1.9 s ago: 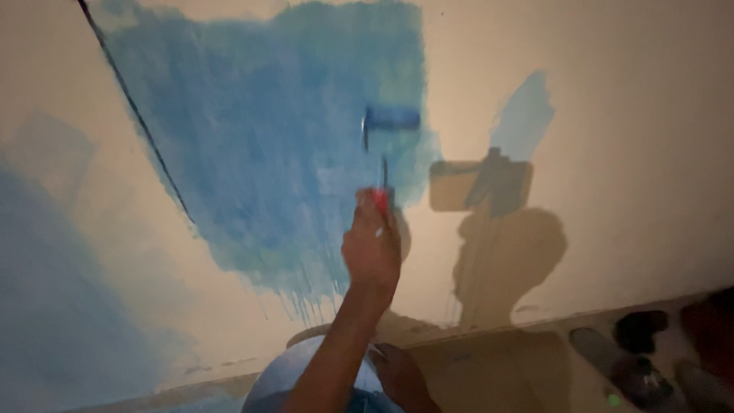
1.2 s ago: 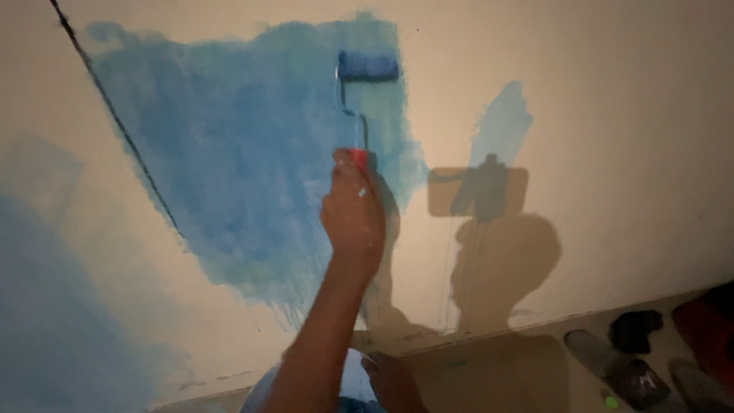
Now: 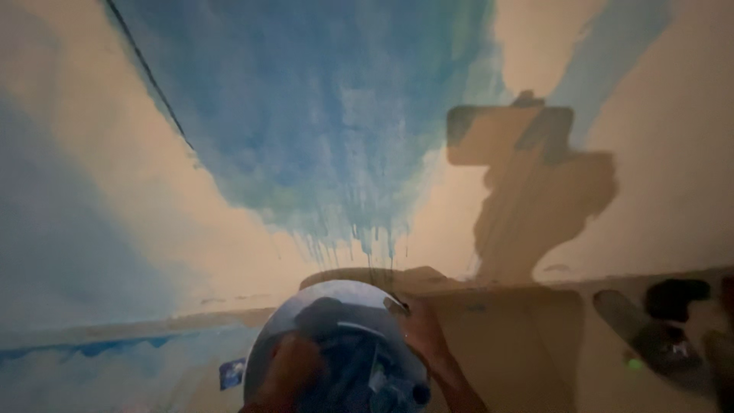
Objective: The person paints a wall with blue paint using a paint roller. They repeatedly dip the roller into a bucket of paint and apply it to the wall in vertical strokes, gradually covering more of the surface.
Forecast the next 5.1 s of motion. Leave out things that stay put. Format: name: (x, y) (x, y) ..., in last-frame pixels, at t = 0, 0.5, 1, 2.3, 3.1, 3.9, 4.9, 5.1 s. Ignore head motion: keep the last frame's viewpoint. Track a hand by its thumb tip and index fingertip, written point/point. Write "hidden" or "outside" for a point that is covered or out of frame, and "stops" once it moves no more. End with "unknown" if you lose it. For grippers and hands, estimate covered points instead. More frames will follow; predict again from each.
small paint roller with red handle: hidden (311, 336) (314, 322) (317, 325) (342, 313) (434, 108) (423, 113) (416, 196)
white bucket of blue paint: (336, 361) (338, 364) (339, 360) (349, 358) (355, 350) (352, 325) stops
left hand: (316, 357)/(306, 356) (337, 358)/(324, 357) (349, 336)/(341, 329) (307, 357)/(296, 356) (330, 343)/(351, 358) (449, 148)/(426, 142) (437, 170)/(418, 161) (425, 235)/(407, 227)
right hand: (387, 301)/(390, 309) (390, 303)/(395, 309) (391, 297)/(392, 302) (395, 290)/(398, 296) (399, 284)/(398, 288) (401, 282)/(398, 281) stops

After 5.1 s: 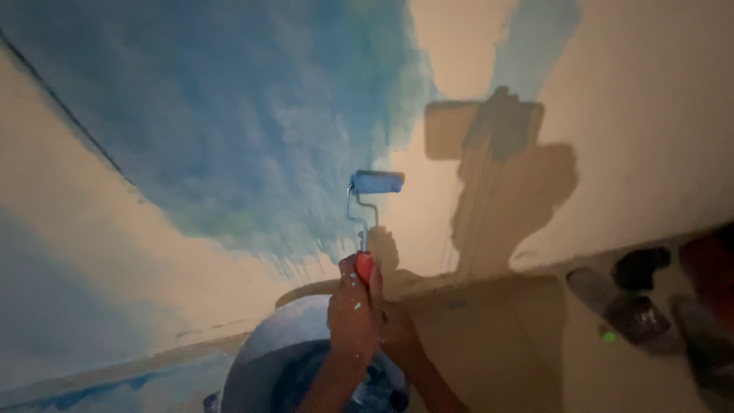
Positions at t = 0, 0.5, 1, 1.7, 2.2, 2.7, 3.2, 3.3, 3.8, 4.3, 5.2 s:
small paint roller with red handle: (365, 221) (358, 110) (353, 29) (353, 121) (362, 114) (364, 183) (361, 150) (355, 189) (370, 215) (363, 233) (319, 200)
white bucket of blue paint: (312, 365) (310, 351) (333, 349) (311, 366) (311, 364) (311, 374) (311, 368) (309, 370) (308, 373) (309, 375) (309, 381)
left hand: (375, 264)/(359, 254) (380, 172)/(369, 165) (376, 114)/(360, 112) (373, 186)/(351, 177) (383, 169)/(363, 160) (378, 225)/(352, 214) (375, 201)/(356, 189) (369, 238)/(353, 227) (381, 258)/(365, 252) (378, 273)/(361, 269) (340, 254)/(328, 252)
right hand: (363, 307)/(362, 303) (360, 308)/(361, 306) (361, 309)/(362, 308) (356, 308)/(361, 310) (357, 314)/(359, 305) (357, 312)/(357, 303) (354, 314)/(355, 302) (356, 315)/(357, 304) (359, 318)/(362, 310) stops

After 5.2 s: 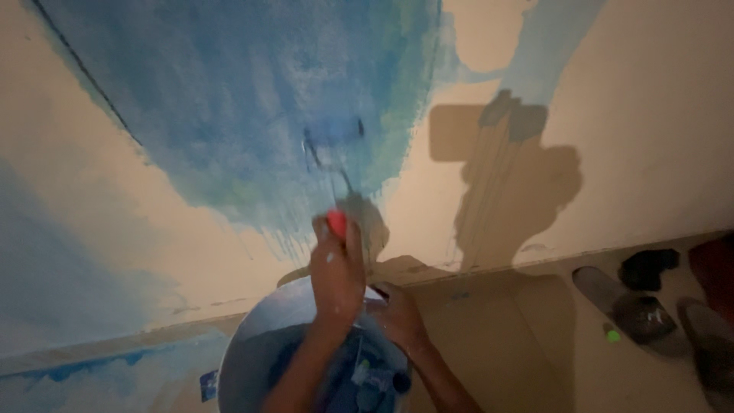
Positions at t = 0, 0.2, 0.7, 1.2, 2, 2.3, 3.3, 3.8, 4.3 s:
small paint roller with red handle: (330, 172) (332, 204) (326, 199) (304, 124) (267, 214) (162, 29) (196, 176) (156, 116) outside
left hand: (350, 228)/(336, 227) (345, 241)/(328, 236) (339, 231)/(317, 227) (321, 188)/(302, 180) (286, 245)/(263, 244) (208, 96)/(188, 102) (221, 210)/(196, 213) (186, 172)/(169, 179) (118, 71)/(113, 95)

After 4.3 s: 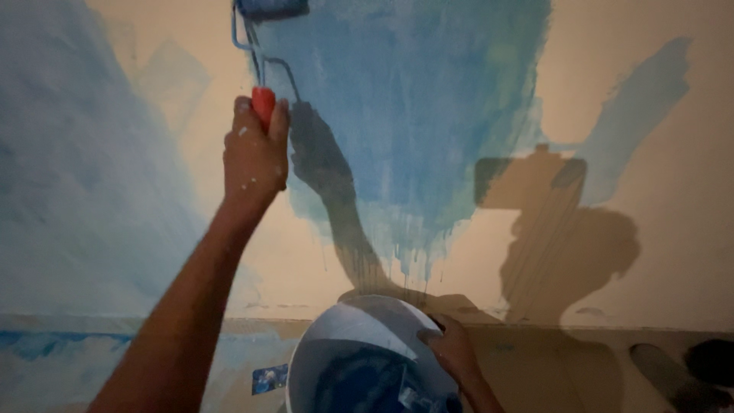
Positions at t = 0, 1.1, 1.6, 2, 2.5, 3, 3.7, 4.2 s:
small paint roller with red handle: (259, 55) (280, 172) (283, 171) (295, 188) (306, 203) (314, 194) (326, 224) (334, 208)
left hand: (282, 111)/(269, 127) (287, 213)/(274, 219) (291, 210)/(272, 215) (306, 227)/(291, 231) (318, 243)/(303, 247) (322, 242)/(304, 240) (337, 265)/(319, 262) (343, 254)/(325, 252)

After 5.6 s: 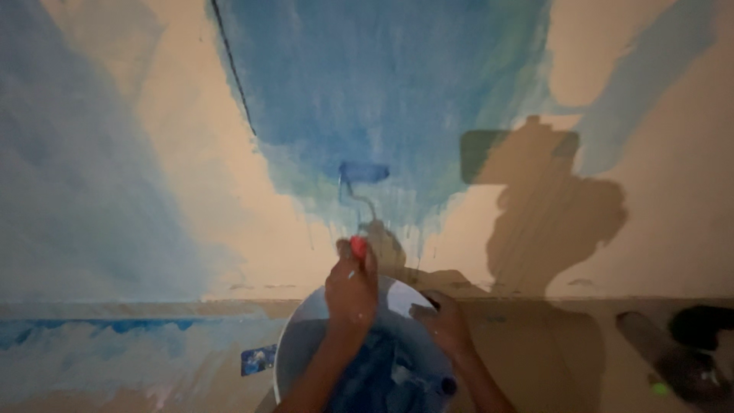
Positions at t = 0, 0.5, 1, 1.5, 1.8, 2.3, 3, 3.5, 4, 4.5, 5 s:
small paint roller with red handle: (358, 206) (368, 229) (369, 191) (293, 141) (291, 217) (270, 220) (258, 198) (255, 226) (267, 231) (276, 211) (288, 173)
left hand: (370, 247)/(353, 246) (380, 265)/(363, 261) (379, 234)/(362, 233) (315, 197)/(307, 198) (305, 245)/(290, 250) (282, 251)/(265, 258) (275, 232)/(260, 238) (270, 258)/(250, 262) (280, 263)/(259, 264) (291, 248)/(274, 254) (300, 221)/(286, 226)

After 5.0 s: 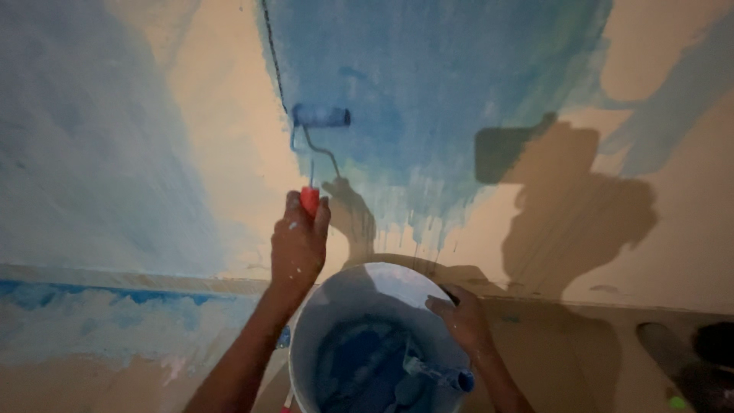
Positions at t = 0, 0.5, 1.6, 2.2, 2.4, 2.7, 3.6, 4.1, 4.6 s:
small paint roller with red handle: (312, 156) (324, 198) (352, 232) (360, 211) (362, 195) (366, 227) (394, 186) (396, 94) (394, 123)
white bucket of blue paint: (378, 346) (380, 345) (379, 350) (380, 351) (380, 349) (380, 350) (380, 348) (388, 332) (378, 318)
left hand: (322, 207)/(306, 210) (329, 242)/(316, 245) (362, 266)/(344, 268) (369, 252)/(354, 253) (372, 244)/(356, 244) (372, 266)/(354, 261) (405, 234)/(385, 230) (403, 160)/(380, 155) (395, 174)/(376, 178)

